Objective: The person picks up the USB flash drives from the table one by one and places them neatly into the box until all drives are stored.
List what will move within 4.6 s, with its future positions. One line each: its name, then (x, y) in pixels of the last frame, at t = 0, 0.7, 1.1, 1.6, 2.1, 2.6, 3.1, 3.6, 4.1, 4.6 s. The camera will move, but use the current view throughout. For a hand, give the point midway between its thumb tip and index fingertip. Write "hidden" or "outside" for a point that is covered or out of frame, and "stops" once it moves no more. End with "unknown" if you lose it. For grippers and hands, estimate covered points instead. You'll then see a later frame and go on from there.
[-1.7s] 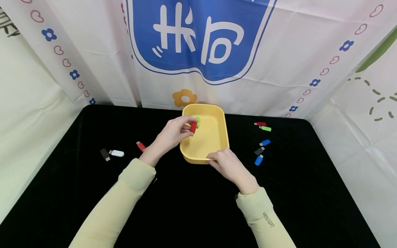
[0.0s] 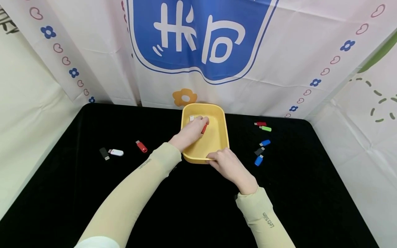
left hand: (200, 130) (200, 127) (199, 128) (198, 124) (197, 122) (198, 120) (195, 115) (196, 128) (183, 131) (160, 128)

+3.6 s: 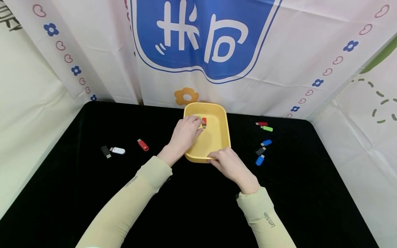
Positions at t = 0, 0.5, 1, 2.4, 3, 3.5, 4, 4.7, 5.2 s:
red rounded USB flash drive: (143, 145) (143, 145) hidden (146, 146) (147, 147) (152, 139) (153, 135) (165, 129) (173, 127)
left hand: (198, 127) (185, 130) (162, 127) (143, 147) (143, 149) (150, 139) (151, 134) (165, 127) (172, 126)

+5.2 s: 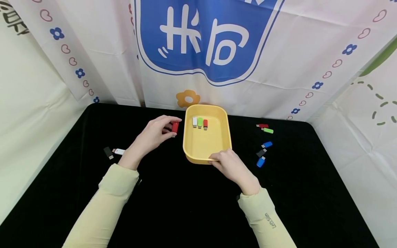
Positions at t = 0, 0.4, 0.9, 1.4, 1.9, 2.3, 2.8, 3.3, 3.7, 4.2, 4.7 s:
red rounded USB flash drive: (175, 128) (188, 128) (201, 130) (208, 130) (211, 129) (212, 130) (212, 131) (213, 132) (211, 131) (212, 129) (211, 128)
left hand: (173, 127) (187, 127) (199, 131) (206, 131) (208, 131) (209, 131) (208, 133) (209, 134) (208, 133) (209, 129) (207, 127)

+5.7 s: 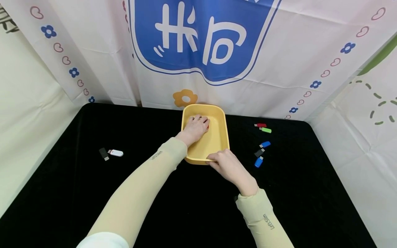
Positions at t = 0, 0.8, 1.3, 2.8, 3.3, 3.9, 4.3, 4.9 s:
left hand: (204, 125) (204, 124) (206, 124) (193, 129) (166, 132) (130, 138) (111, 143) (100, 151)

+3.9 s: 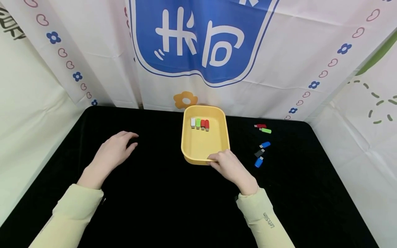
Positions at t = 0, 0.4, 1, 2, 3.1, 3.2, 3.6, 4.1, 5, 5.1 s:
black USB flash drive: hidden hidden (105, 154) (115, 149) (130, 134) (134, 133) (149, 129) (168, 127) (194, 127) (197, 127)
left hand: (132, 140) (114, 144) (103, 152) (113, 149) (130, 133) (133, 133) (147, 129) (167, 127) (192, 128) (194, 128)

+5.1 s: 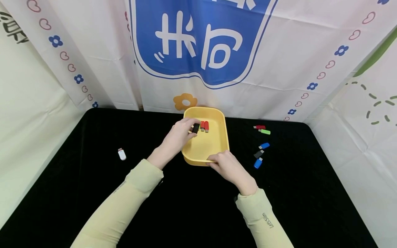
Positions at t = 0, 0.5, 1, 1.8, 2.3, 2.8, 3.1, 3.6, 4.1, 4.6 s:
black USB flash drive: (196, 128) (204, 128) (208, 128) (213, 127) stops
left hand: (193, 130) (202, 129) (206, 129) (211, 128) (211, 129) (210, 131) (209, 132) (208, 130) stops

